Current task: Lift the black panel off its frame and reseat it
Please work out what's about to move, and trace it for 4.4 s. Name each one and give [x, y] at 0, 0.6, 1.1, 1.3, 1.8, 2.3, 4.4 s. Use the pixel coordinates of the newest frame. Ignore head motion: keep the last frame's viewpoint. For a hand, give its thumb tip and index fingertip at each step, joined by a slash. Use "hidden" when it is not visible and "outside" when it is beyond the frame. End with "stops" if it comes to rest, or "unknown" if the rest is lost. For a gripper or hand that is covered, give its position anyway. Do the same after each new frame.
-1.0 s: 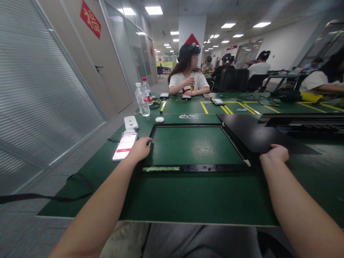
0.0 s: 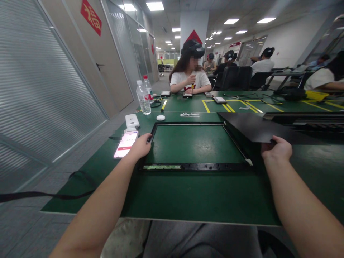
thin black panel: [261, 129] [230, 126] [207, 134] [192, 134] [186, 133] [189, 134] [194, 139]
left hand: [150, 144]/[153, 136] [144, 126]/[149, 126] [150, 131]/[153, 126] [141, 127]/[142, 123] [142, 127]/[143, 124] [147, 129]/[147, 125] [158, 139]/[156, 135]
right hand: [268, 137]/[276, 137] [267, 132]/[266, 125] [250, 133]/[247, 130] [239, 137]/[234, 137] [241, 135]/[239, 133] [240, 135]/[240, 134] unknown

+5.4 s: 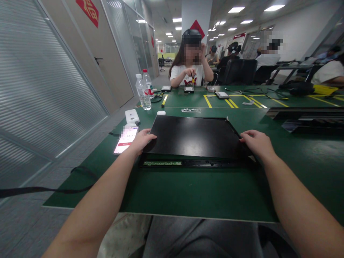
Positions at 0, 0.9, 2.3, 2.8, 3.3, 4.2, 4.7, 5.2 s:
left hand: [158, 138]/[156, 132] [158, 138]/[156, 130] [157, 133]/[157, 130] [157, 136]/[156, 132] [157, 140]/[155, 140] [155, 140]/[156, 138] stops

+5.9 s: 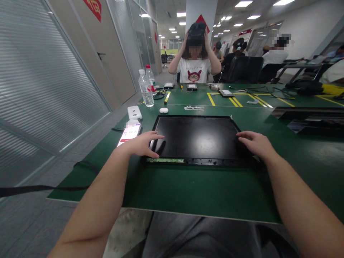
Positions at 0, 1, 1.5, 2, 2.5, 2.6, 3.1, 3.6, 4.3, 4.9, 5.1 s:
left hand: [157, 157]/[163, 138] [157, 155]/[164, 138] [157, 156]/[163, 136] [157, 154]/[163, 136] [153, 136]/[152, 136] [153, 137]/[153, 138] [152, 137]/[157, 135] [156, 132]/[156, 128] [161, 129]/[154, 124] [162, 131]/[160, 128] [159, 133]/[160, 130]
right hand: [238, 138]/[236, 137] [237, 139]/[235, 140] [237, 139]/[234, 140] [237, 139]/[234, 139] [248, 137]/[245, 136] [247, 138]/[244, 137] stops

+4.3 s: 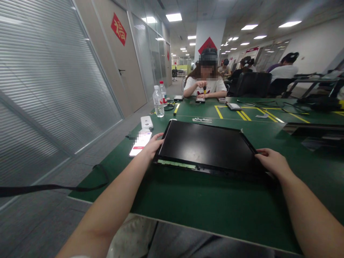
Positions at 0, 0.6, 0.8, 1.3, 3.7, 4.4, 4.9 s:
thin black panel: [207, 145] [207, 147] [206, 147] [206, 147] hidden hidden [277, 143]
left hand: [171, 139]/[164, 134] [171, 141]/[170, 137] [168, 142]/[169, 140] [169, 141]/[168, 145] [171, 149]/[171, 144] stops

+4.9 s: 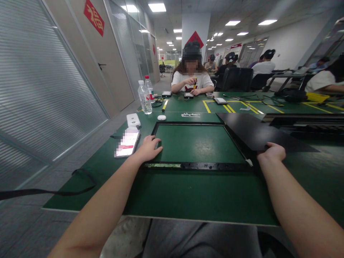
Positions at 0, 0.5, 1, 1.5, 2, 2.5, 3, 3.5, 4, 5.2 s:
thin black panel: [258, 133] [259, 133] [259, 132] [253, 124] [230, 126] [210, 133] [190, 135] [187, 132] [188, 135] [193, 140]
left hand: [161, 147]/[161, 142] [161, 148]/[161, 142] [161, 147]/[161, 142] [162, 146]/[161, 141] [146, 125]/[152, 130] [149, 128]/[153, 125] [137, 125]/[138, 122] [138, 127]/[144, 116] [142, 134]/[145, 122] [155, 137]/[150, 130]
right hand: [264, 143]/[272, 142] [263, 144]/[271, 142] [262, 141]/[269, 139] [268, 135]/[277, 134] [264, 134]/[265, 127] unknown

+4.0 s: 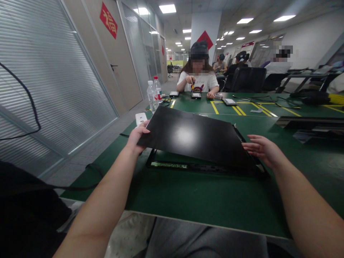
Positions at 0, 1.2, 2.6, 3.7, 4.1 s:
thin black panel: [195, 136] [200, 141] stops
left hand: [149, 133]/[153, 121] [162, 136]/[157, 129] [166, 139]/[160, 132] stops
right hand: [248, 142]/[247, 137] [250, 141]/[251, 139] [245, 144]/[246, 143] [245, 146]/[245, 147] [246, 146]/[245, 147]

